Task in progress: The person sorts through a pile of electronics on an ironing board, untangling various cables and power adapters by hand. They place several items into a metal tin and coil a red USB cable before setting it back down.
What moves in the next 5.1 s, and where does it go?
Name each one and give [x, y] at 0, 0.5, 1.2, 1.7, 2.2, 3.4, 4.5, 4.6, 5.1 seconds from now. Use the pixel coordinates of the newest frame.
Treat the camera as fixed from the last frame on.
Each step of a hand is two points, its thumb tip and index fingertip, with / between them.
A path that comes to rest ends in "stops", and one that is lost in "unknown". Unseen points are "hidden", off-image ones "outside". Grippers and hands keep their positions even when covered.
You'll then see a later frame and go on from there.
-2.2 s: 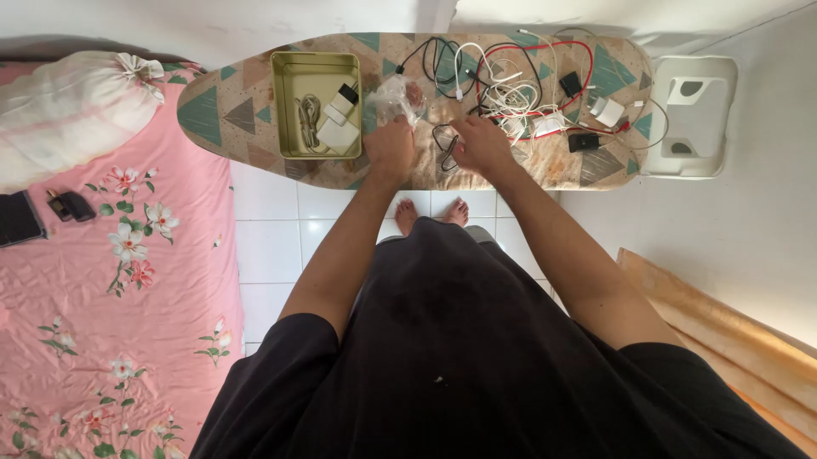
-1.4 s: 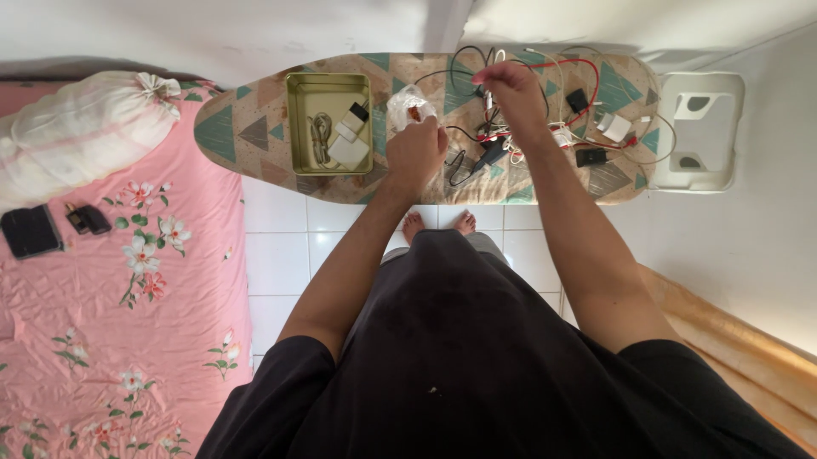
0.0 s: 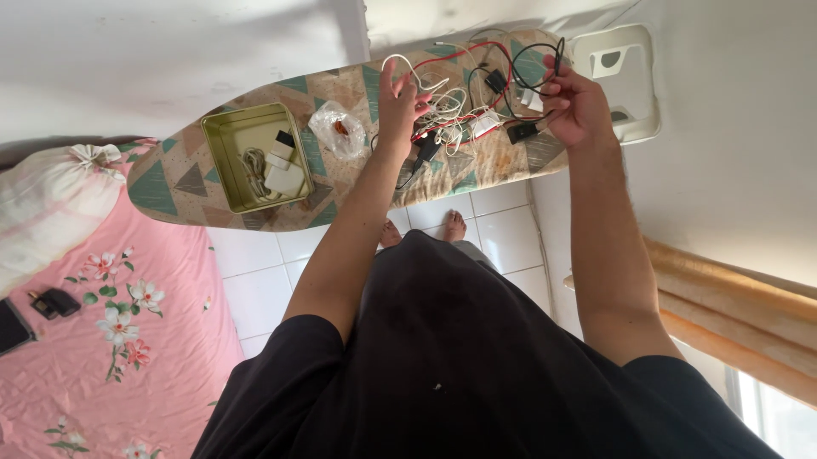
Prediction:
black USB cable: [534, 69] [523, 74] [523, 69] [550, 52] [523, 103] [471, 131] [473, 132] [471, 144] [478, 151]
black power adapter: [521, 131] [521, 131] [521, 131] [521, 131] [521, 131] [522, 129] [483, 109] [470, 112] [450, 118]
left hand: [411, 81]/[392, 59] [505, 91]/[498, 85] [407, 71]/[413, 89] [410, 100]/[406, 91] [426, 102]/[425, 91] [405, 99]/[401, 85] [441, 112]/[450, 109] [454, 118]/[459, 112] [454, 117]/[465, 120]
right hand: [558, 77]/[548, 60] [557, 71]/[544, 54] [617, 40]/[631, 62] outside/[719, 8] [582, 75]/[574, 71] [522, 131]/[526, 122] [507, 115]/[497, 90] [491, 118]/[488, 94] [471, 127]/[466, 107]

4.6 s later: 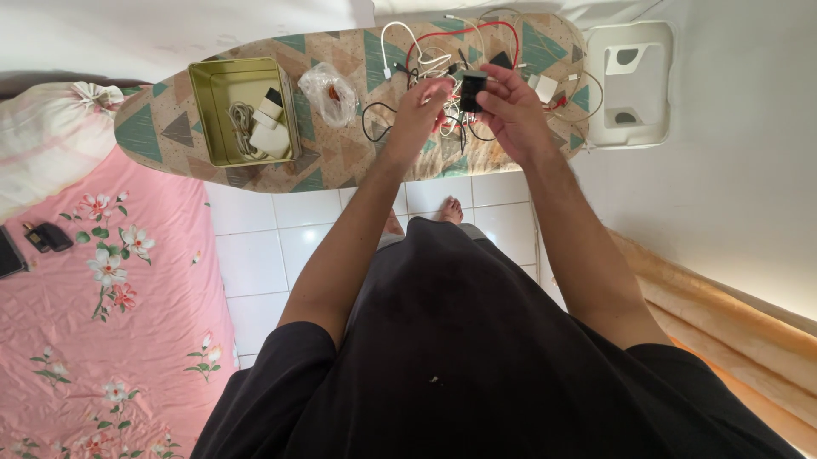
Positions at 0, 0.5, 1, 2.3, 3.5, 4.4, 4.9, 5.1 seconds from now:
black USB cable: [462, 121] [468, 129] [468, 130] [481, 141] [603, 63] [512, 101] [482, 123] [483, 127]
black power adapter: [472, 92] [451, 96] [432, 103] [408, 122] [421, 127] [432, 89] stops
left hand: [445, 91]/[453, 85] [445, 90]/[457, 95] [418, 91]/[447, 101] [419, 120]/[411, 118] [428, 129]/[416, 125] [420, 79]/[435, 75] [416, 70]/[441, 56] [422, 70]/[441, 60]
right hand: [483, 94]/[484, 68] [463, 103]/[459, 82] [468, 94]/[459, 90] [464, 112]/[470, 99] [704, 22]/[682, 26] [529, 35]/[530, 17] [481, 68]/[479, 60] [476, 72]/[474, 66]

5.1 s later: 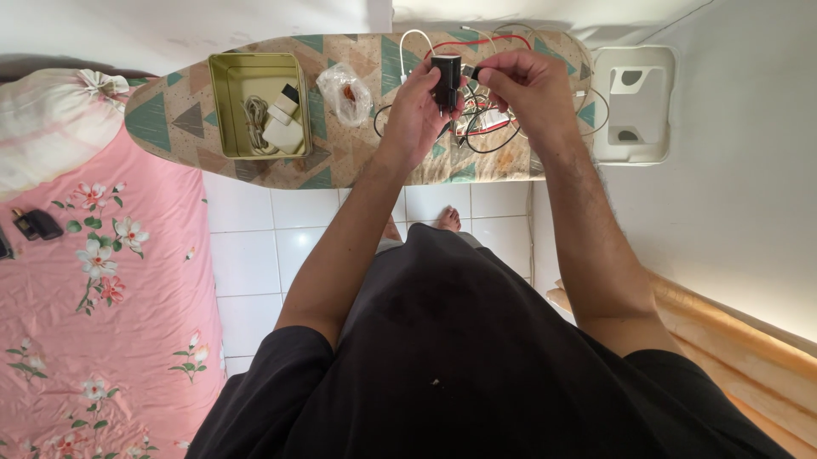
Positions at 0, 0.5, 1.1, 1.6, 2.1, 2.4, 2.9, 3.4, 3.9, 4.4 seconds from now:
black USB cable: [489, 128] [486, 129] [482, 132] [486, 105] [487, 77] [461, 83] [437, 95] [481, 98] [465, 108] [441, 95]
black power adapter: [446, 80] [457, 83] [455, 85] [436, 97] hidden hidden hidden hidden hidden hidden
left hand: [433, 69]/[451, 60] [451, 74]/[462, 66] [452, 76]/[467, 76] [428, 90]/[437, 69] [468, 82]/[468, 101] [463, 63]/[479, 78] [415, 37]/[437, 24] [462, 80]/[463, 98] [447, 56]/[452, 84] [421, 41]/[443, 33]
right hand: [485, 74]/[484, 68] [483, 77]/[484, 71] [477, 77]/[476, 73] [522, 88]/[515, 87] [481, 52]/[478, 49] [472, 56]/[465, 42] [451, 112]/[443, 79] [485, 103]/[471, 87] [469, 71]/[458, 57] [453, 99]/[454, 87]

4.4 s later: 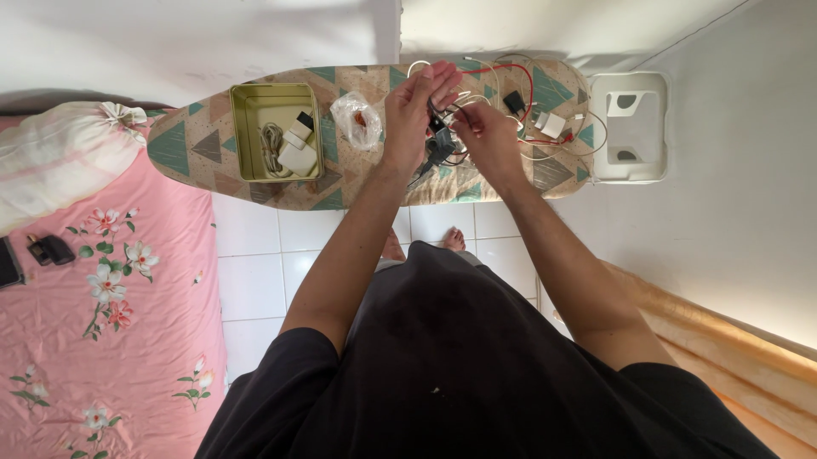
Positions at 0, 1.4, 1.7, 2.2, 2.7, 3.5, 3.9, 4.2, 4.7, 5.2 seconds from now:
black USB cable: [444, 120] [465, 95] [464, 85] [460, 96] [427, 94] [457, 113] [439, 109] [427, 104] [437, 104] [449, 133]
left hand: [425, 71]/[445, 64] [469, 83]/[479, 89] [465, 80]/[480, 79] [464, 99]/[475, 104] [433, 74]/[434, 62] [447, 91]/[457, 117] [442, 95]/[453, 94] [434, 94]/[443, 90] [444, 98]/[451, 97] [448, 118]/[460, 142]
right hand: [455, 124]/[456, 113] [473, 90]/[462, 83] [480, 92]/[476, 82] [498, 74]/[486, 69] [453, 136]/[438, 123] [463, 94]/[449, 70] [460, 145]/[457, 133] [458, 146]/[450, 113] [445, 154]/[443, 141] [471, 113]/[462, 105]

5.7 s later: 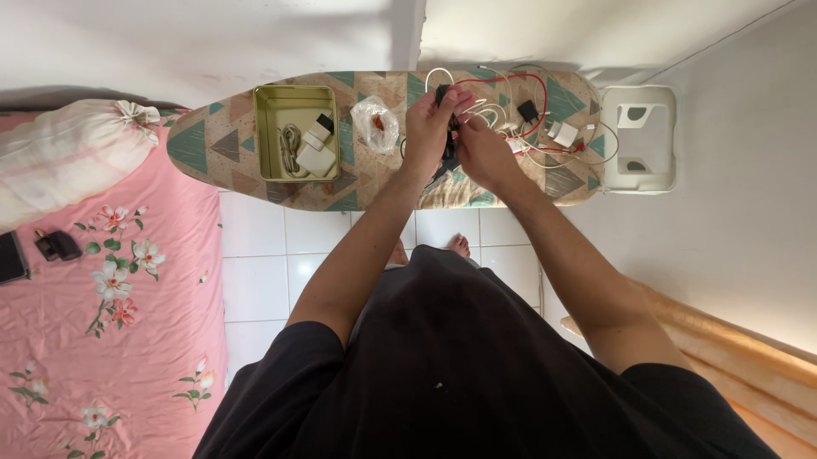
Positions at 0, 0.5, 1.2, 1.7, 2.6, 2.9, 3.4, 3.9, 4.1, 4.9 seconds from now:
black USB cable: [448, 108] [457, 128] [437, 118] [432, 117] [421, 130] [415, 135] [412, 138] [415, 147] [418, 146] [454, 130]
left hand: [453, 92]/[462, 89] [458, 116]/[460, 125] [438, 97]/[449, 104] [443, 112]/[444, 119] [403, 101]/[415, 134] [393, 104]/[412, 137] [387, 111]/[411, 105] [390, 105]/[405, 107] [385, 100]/[410, 108] [433, 98]/[449, 121]
right hand: [459, 144]/[458, 138] [469, 131]/[467, 123] [455, 149]/[446, 139] [438, 159]/[436, 152] [430, 138]/[419, 129] [419, 151]/[417, 145] [406, 152]/[417, 118] [402, 160]/[403, 132] [406, 158]/[406, 136] [444, 130]/[441, 126]

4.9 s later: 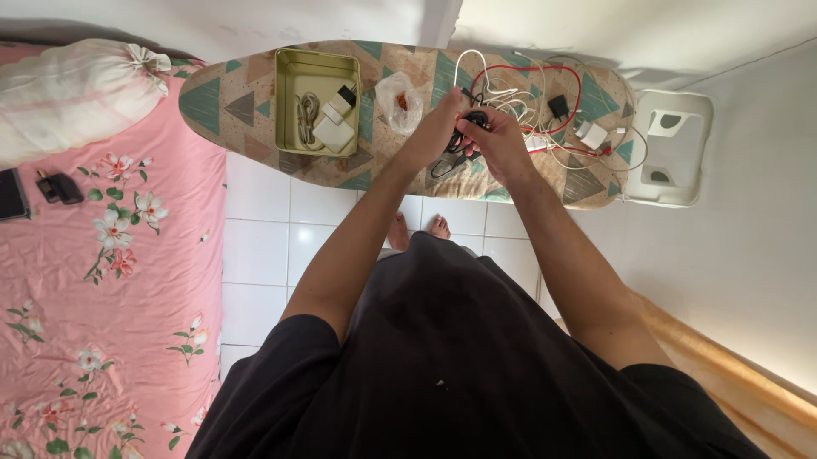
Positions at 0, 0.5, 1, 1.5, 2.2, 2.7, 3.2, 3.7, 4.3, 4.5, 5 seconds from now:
black USB cable: [472, 125] [474, 117] [441, 114] [350, 88] [350, 95] [350, 92] [350, 93] [344, 95] [354, 88] [355, 83] [363, 83]
left hand: [455, 89]/[468, 115] [477, 141]/[476, 109] [432, 132]/[422, 127] [353, 97]/[352, 108] [351, 102]/[350, 118] [353, 97]/[351, 110] [352, 98]/[353, 113] [346, 100]/[348, 120] [356, 95]/[355, 113] [357, 89]/[363, 107] [367, 86]/[373, 102]
right hand: [462, 124]/[459, 120] [467, 114]/[465, 110] [430, 114]/[426, 110] [379, 91]/[369, 89] [379, 93]/[383, 93] [376, 88]/[379, 86] [383, 86]/[385, 85] [383, 98]/[385, 95] [394, 76]/[395, 76] stops

